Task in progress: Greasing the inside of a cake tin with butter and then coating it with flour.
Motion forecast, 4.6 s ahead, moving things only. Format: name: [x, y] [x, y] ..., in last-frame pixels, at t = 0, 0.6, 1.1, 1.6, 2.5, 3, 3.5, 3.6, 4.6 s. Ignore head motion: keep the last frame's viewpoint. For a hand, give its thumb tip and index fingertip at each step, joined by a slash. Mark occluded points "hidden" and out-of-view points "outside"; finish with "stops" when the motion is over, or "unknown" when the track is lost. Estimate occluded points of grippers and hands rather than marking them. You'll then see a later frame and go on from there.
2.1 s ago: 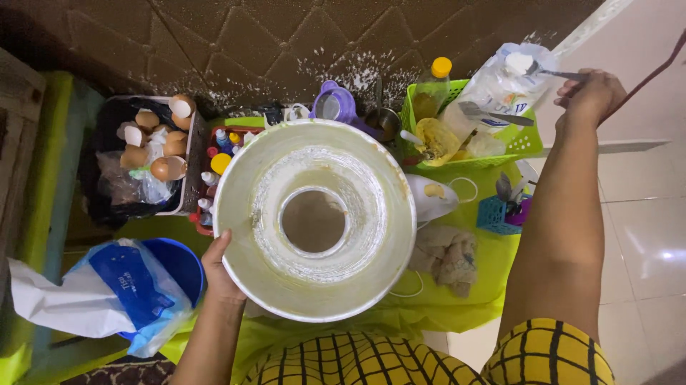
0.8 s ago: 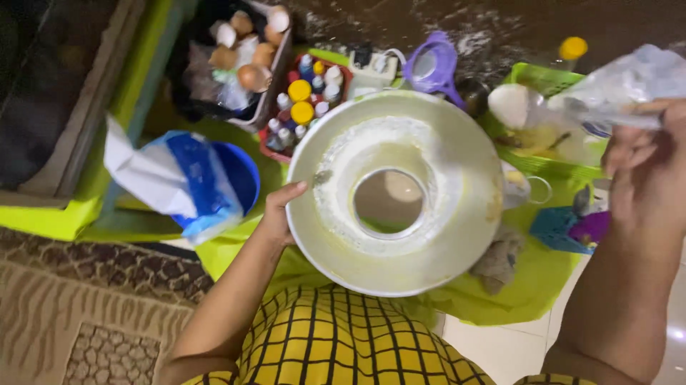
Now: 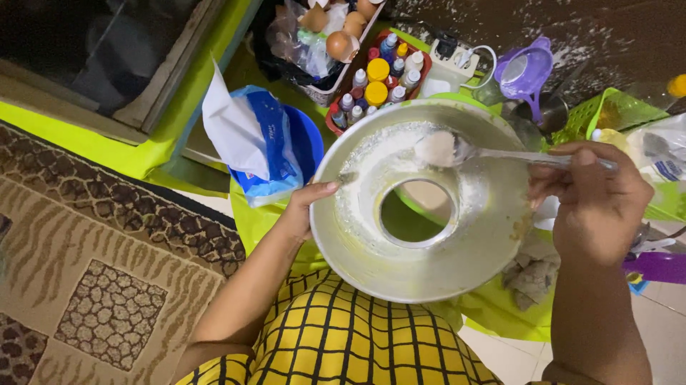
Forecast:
aluminium ring cake tin: [419, 203] [409, 194] [402, 189] [404, 196] [399, 196] [396, 168] [418, 186] [416, 184] [431, 177]
metal spoon: [509, 156] [511, 164] [517, 167] [495, 163] [510, 158] [616, 164] [565, 171] [566, 173] outside
left hand: [331, 187]/[348, 177] [315, 181]/[334, 177] [307, 179]/[325, 173] [309, 188]/[323, 180] [304, 188]/[319, 177] [306, 161]/[319, 155] [327, 169]/[340, 166] [326, 168]/[338, 164] [345, 163]/[355, 154]
right hand: [578, 158]/[561, 151] [580, 172]/[563, 163] [583, 182]/[568, 172] [561, 169]/[546, 161] [577, 170]/[561, 161] outside [626, 210]/[621, 200] [629, 210]/[623, 200] outside

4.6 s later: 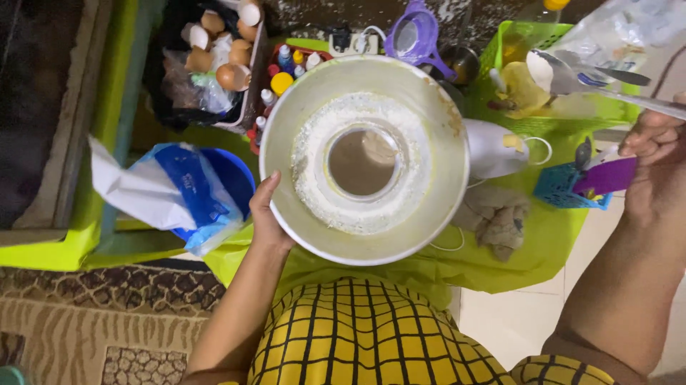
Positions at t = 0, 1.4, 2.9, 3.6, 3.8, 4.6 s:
aluminium ring cake tin: [363, 160] [351, 156] [346, 126] [321, 194] [324, 203] [313, 149]
metal spoon: [606, 93] outside hidden hidden hidden hidden
left hand: [273, 179]/[288, 165] [265, 174]/[281, 162] [194, 199]/[220, 165] [231, 169]/[245, 159] [236, 172]/[253, 159] [210, 194]/[234, 164]
right hand: outside/[682, 100] outside [436, 120]/[417, 119] [435, 127]/[416, 103] [405, 150]/[404, 140] [410, 142]/[390, 140]

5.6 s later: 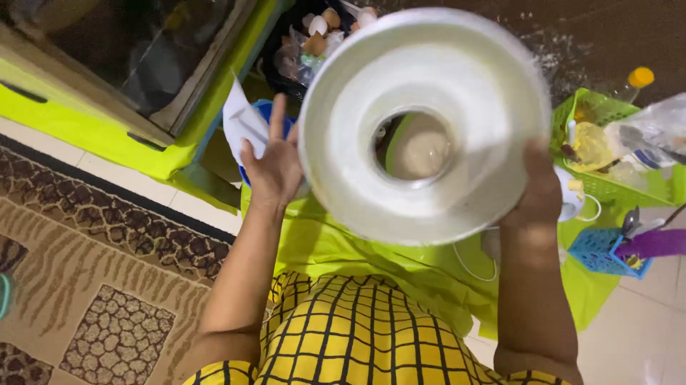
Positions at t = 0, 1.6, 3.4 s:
aluminium ring cake tin: [422, 129] [404, 76] [387, 76]
left hand: [248, 146]/[283, 114] [299, 127]/[307, 101] [294, 127]/[280, 41]
right hand: [535, 137]/[525, 128] [453, 118]/[480, 91] [457, 109]/[479, 100]

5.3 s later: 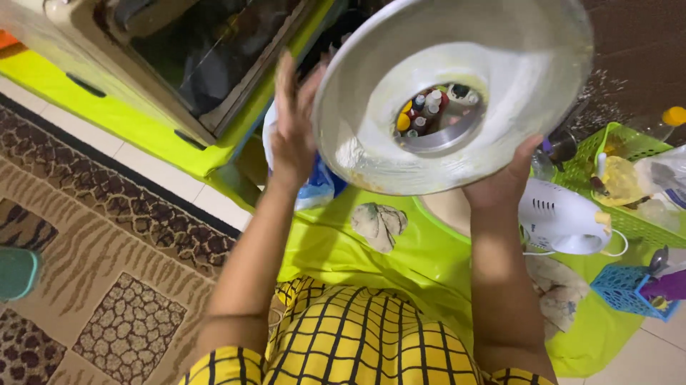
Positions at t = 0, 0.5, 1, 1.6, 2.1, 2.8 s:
aluminium ring cake tin: [448, 94] [439, 97] [430, 111] [470, 119] [454, 113] [467, 130]
left hand: [281, 131]/[300, 59] [334, 142]/[322, 105] [329, 141]/[356, 58] [304, 127]/[323, 38] [347, 138]/[334, 103] [309, 136]/[346, 82]
right hand: [539, 143]/[506, 104] [535, 144]/[508, 110] [465, 157]/[505, 127] [545, 169]/[516, 118] [493, 154]/[509, 130] [582, 179]/[563, 152]

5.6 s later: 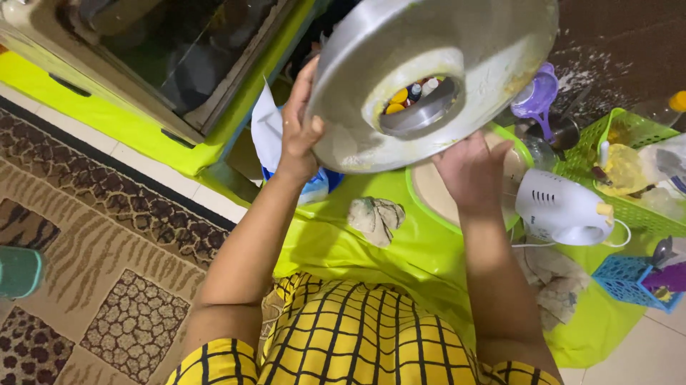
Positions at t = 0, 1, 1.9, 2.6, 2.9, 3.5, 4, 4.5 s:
aluminium ring cake tin: [429, 81] [429, 93] [422, 94] [420, 83] [429, 97] [416, 108] [416, 99] [419, 105]
left hand: [328, 124]/[325, 54] [308, 157]/[324, 141] [277, 118]/[289, 48] [313, 122]/[301, 90] [318, 128]/[304, 57] [287, 133]/[291, 49] [292, 142]/[310, 113] [291, 129]/[278, 64]
right hand: [525, 134]/[457, 98] [532, 138]/[504, 89] [522, 144]/[477, 98] [466, 130]/[492, 124] [471, 131]/[497, 110] [495, 152]/[514, 115] [464, 152]/[501, 124] [483, 149]/[506, 111]

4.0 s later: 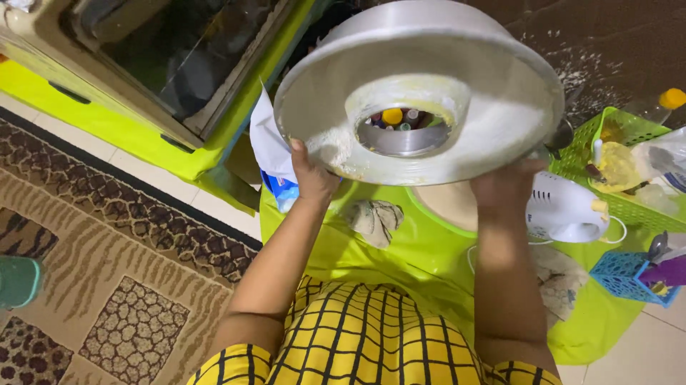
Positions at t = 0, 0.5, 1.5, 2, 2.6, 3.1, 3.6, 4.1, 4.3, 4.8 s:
aluminium ring cake tin: [415, 102] [419, 107] [426, 98] [429, 100] [420, 98] [425, 114] [435, 101] [431, 112] [430, 117] [411, 112]
left hand: [292, 143]/[310, 115] [291, 130]/[278, 66] [320, 131]/[308, 107] [283, 127]/[284, 47] [307, 141]/[294, 103] [326, 127]/[292, 46] [321, 147]/[336, 121] [345, 136]/[327, 69] [343, 135]/[327, 58] [265, 100]/[276, 20]
right hand: [462, 154]/[499, 127] [482, 151]/[505, 114] [462, 148]/[488, 127] [520, 152]/[491, 108] [474, 149]/[483, 150] [462, 160]/[502, 128] [545, 164]/[502, 113] [474, 151]/[488, 133] [469, 149]/[499, 125] [519, 163]/[498, 116]

